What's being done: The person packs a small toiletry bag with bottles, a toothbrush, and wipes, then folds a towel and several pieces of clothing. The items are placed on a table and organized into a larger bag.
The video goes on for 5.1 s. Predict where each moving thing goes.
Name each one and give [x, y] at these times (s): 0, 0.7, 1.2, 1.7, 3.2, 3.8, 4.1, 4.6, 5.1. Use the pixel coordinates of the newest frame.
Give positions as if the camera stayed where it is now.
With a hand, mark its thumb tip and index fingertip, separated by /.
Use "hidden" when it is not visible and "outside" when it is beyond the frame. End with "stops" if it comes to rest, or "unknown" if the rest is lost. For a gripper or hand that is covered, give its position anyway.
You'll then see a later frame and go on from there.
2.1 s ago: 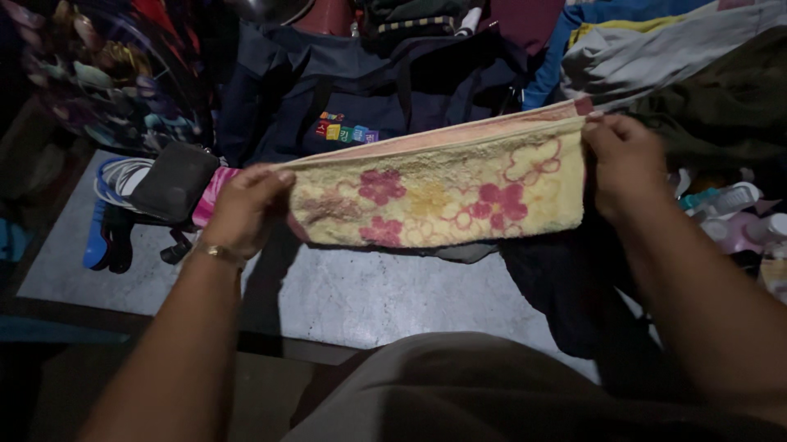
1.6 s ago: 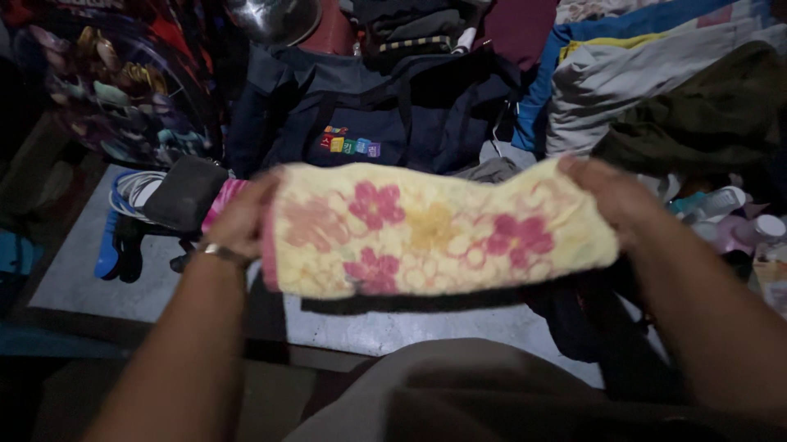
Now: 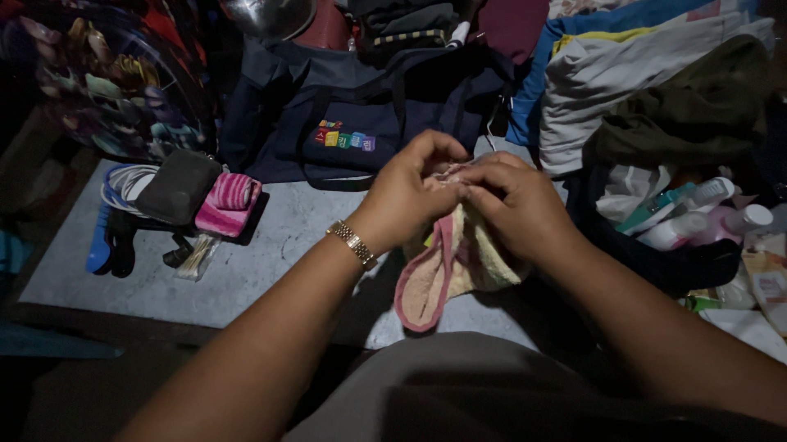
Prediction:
yellow floral towel: [453, 258] [400, 207] [399, 184] [391, 175] [428, 175] [422, 185] [432, 228] [469, 231] [480, 233]
left hand: [466, 190]/[461, 156] [388, 126]/[383, 115] [370, 102]/[363, 87] [372, 88]/[363, 77] [390, 163]/[393, 121] [404, 137]/[397, 121] [456, 153]/[460, 141] [428, 176]/[416, 175] [445, 191]/[443, 187]
right hand: [468, 193]/[460, 178] [466, 209]/[462, 209] [469, 191]/[478, 180] [451, 208]/[458, 194] [492, 194]/[496, 183] [493, 187]/[504, 136] [456, 217]/[456, 153] [504, 181]/[513, 160] [525, 192]/[522, 190]

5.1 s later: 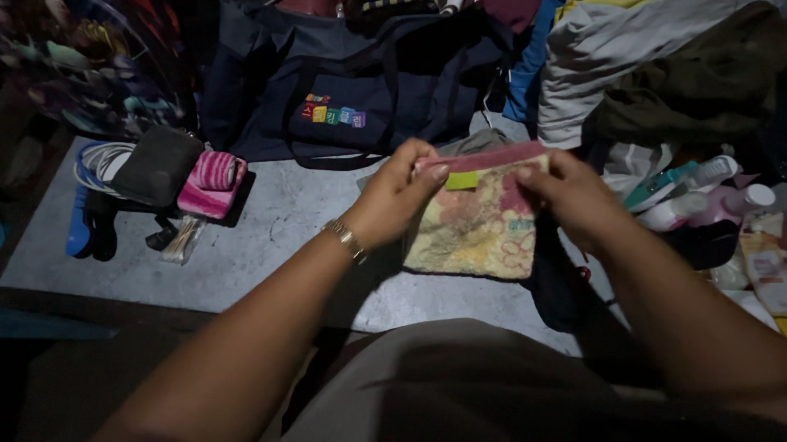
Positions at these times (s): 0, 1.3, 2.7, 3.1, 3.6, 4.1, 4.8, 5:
yellow floral towel: [476, 215] [466, 252] [478, 212] [465, 207] [467, 212] [390, 192] [397, 233] [389, 236]
grey garment: [470, 142] [470, 142] [470, 142] [470, 142] [470, 142] [470, 142] [470, 142] [455, 160]
left hand: [440, 172]/[437, 167] [441, 295]/[434, 263] [416, 192]/[414, 182] [426, 214]/[399, 176] [437, 208]/[432, 215] [354, 185]/[373, 183] [355, 221]/[375, 215] [350, 222]/[370, 218]
right hand: [523, 172]/[520, 169] [508, 289]/[507, 255] [527, 188]/[530, 184] [516, 191]/[530, 151] [505, 192]/[517, 180] [570, 163]/[562, 154] [470, 217]/[473, 206] [477, 204]/[486, 185]

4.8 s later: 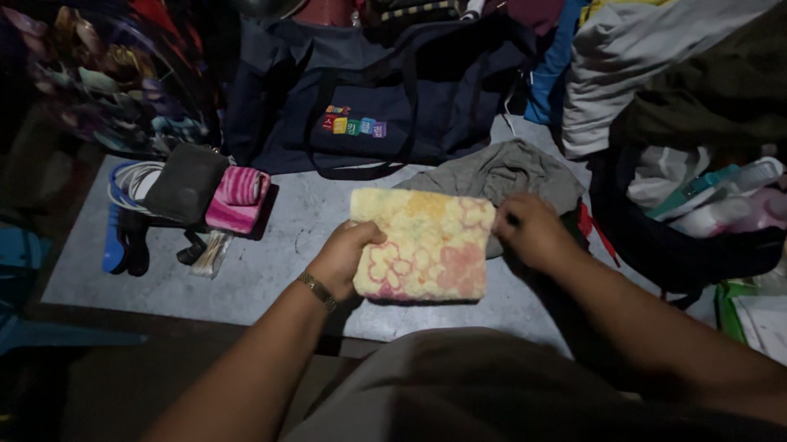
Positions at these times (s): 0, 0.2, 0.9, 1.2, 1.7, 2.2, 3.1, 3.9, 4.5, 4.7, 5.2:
yellow floral towel: [422, 246] [410, 248] [436, 257] [439, 255] [394, 213] [420, 222] [460, 237] [414, 234] [400, 236] stops
grey garment: [507, 180] [492, 178] [513, 175] [530, 161] [571, 128] [573, 164] stops
black socks: [570, 264] [570, 264] [570, 264] [570, 264] [570, 264] [574, 253] [534, 184] [431, 232] [401, 229] stops
red shoelaces: [590, 227] [590, 227] [590, 227] [590, 227] [590, 227] hidden hidden [553, 229] [502, 243] [499, 223] [394, 181]
left hand: [380, 236]/[399, 228] [374, 237]/[394, 231] [404, 238]/[420, 230] [409, 229]/[400, 208] [356, 219]/[375, 208] [384, 237]/[385, 228] [444, 265]/[457, 260] [414, 251]/[406, 246] [438, 249]/[470, 285] [456, 195]/[516, 218] [409, 189]/[405, 175]
right hand: [495, 224]/[498, 214] [502, 211]/[510, 192] [580, 162]/[569, 147] [613, 135]/[582, 117] [641, 115]/[638, 84] [570, 227]/[578, 196] [525, 201]/[539, 155] [554, 265]/[549, 227] [517, 206]/[507, 191] [508, 204]/[496, 187] [538, 212]/[528, 191]

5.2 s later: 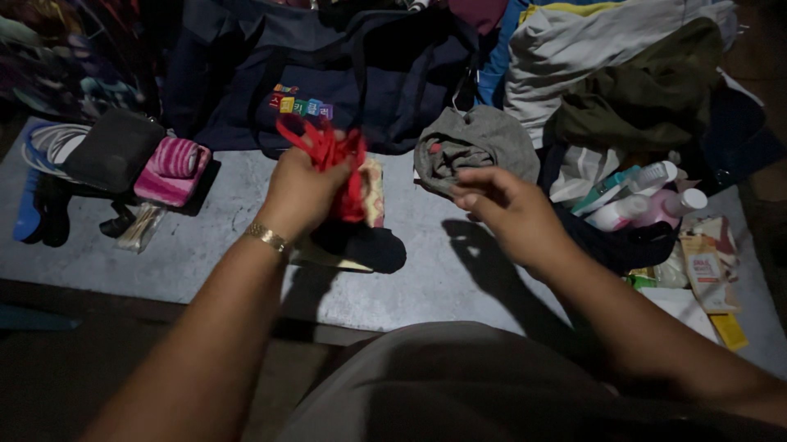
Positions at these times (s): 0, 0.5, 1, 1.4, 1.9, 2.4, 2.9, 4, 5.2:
yellow floral towel: [366, 209] [331, 201] [310, 204] [287, 196] [280, 204] stops
grey garment: [476, 147] [476, 147] [467, 157] [465, 186] [458, 179] stops
black socks: [359, 242] [349, 229] [323, 222] [311, 218] [286, 218] stops
red shoelaces: [332, 160] [328, 189] [302, 185] [279, 181] [278, 193] stops
white shoelaces: [453, 100] [453, 100] [453, 100] [453, 100] [453, 100] [448, 89] [446, 77] [444, 87] [406, 159]
left hand: [346, 168]/[344, 154] [385, 239]/[356, 177] [346, 234]/[325, 181] [331, 225]/[313, 169] [386, 208]/[382, 156] [404, 199]/[401, 160] [401, 188]/[401, 173] [399, 168]/[403, 160] [390, 140]/[421, 161]
right hand: [465, 199]/[459, 179] [473, 217]/[471, 198] [485, 209]/[488, 187] [471, 227]/[473, 236] [460, 112]/[468, 83] [444, 104]/[451, 93] [457, 79]/[452, 80] [455, 62]/[448, 50] [422, 196]/[409, 196]

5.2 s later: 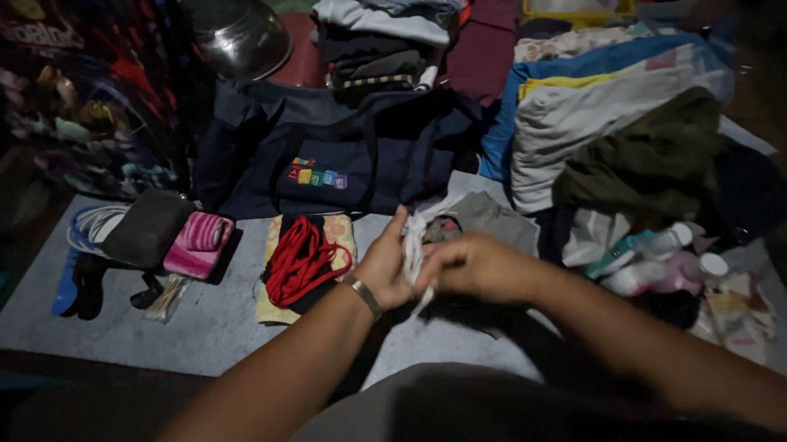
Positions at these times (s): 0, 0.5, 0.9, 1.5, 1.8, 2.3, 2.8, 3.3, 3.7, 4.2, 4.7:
yellow floral towel: [304, 270] [304, 270] [304, 270] [304, 270] [304, 270] [304, 270] [281, 279] [252, 284] [244, 292] stops
grey garment: [486, 227] [486, 227] [486, 227] [486, 227] [486, 227] [486, 227] [486, 227] [486, 227] [459, 268] [386, 278] hidden
black socks: [307, 282] [307, 282] [307, 282] [307, 282] [307, 282] [307, 282] [319, 305] [287, 309] [243, 329] stops
red shoelaces: [301, 260] [301, 260] [301, 260] [301, 260] [301, 260] [301, 260] [270, 269] [232, 272] [234, 282] stops
white shoelaces: [416, 252] [427, 275] [387, 323] [330, 314] [326, 321] [282, 280] [263, 296] [241, 292] [222, 303] stops
left hand: [403, 216]/[435, 234] [416, 287]/[428, 264] [395, 293]/[409, 281] [380, 295]/[370, 267] [370, 293]/[367, 272] [255, 277]/[245, 249] [344, 332]/[335, 260] [306, 330]/[304, 269] [363, 316]/[358, 258] [368, 267]/[384, 248] [178, 202]/[219, 190]
right hand: [434, 282]/[421, 281] [456, 283]/[452, 270] [407, 313]/[400, 272] [387, 291]/[394, 264] [390, 288]/[397, 270] [418, 293]/[422, 276] [427, 294]/[429, 279] [478, 280]/[484, 264] [483, 282]/[494, 275] [446, 267]/[430, 251] [495, 273]/[483, 266]

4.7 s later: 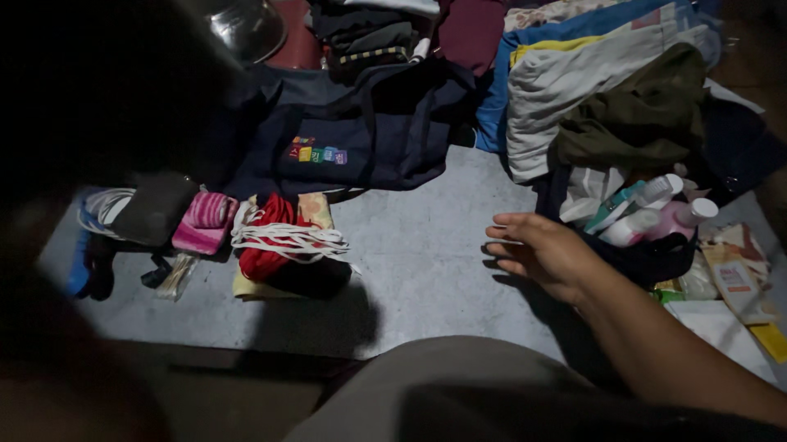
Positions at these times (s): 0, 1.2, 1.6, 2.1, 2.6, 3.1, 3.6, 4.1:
grey garment: hidden [430, 249] [443, 196] [497, 214] [452, 236] [486, 230] [508, 215] [486, 238]
left hand: [214, 155]/[249, 147] [405, 192]/[426, 210] [366, 165]/[397, 164] [440, 252]/[437, 236] [415, 138]/[437, 153] [446, 241]/[439, 233] [524, 183]/[539, 205] [470, 188]/[496, 199]
right hand: [511, 224]/[497, 221] [467, 217]/[458, 214] [566, 144]/[539, 146] [564, 144]/[545, 143] [468, 216]/[468, 215] [536, 151]/[528, 152] [480, 219]/[471, 203] [492, 226]/[479, 220]

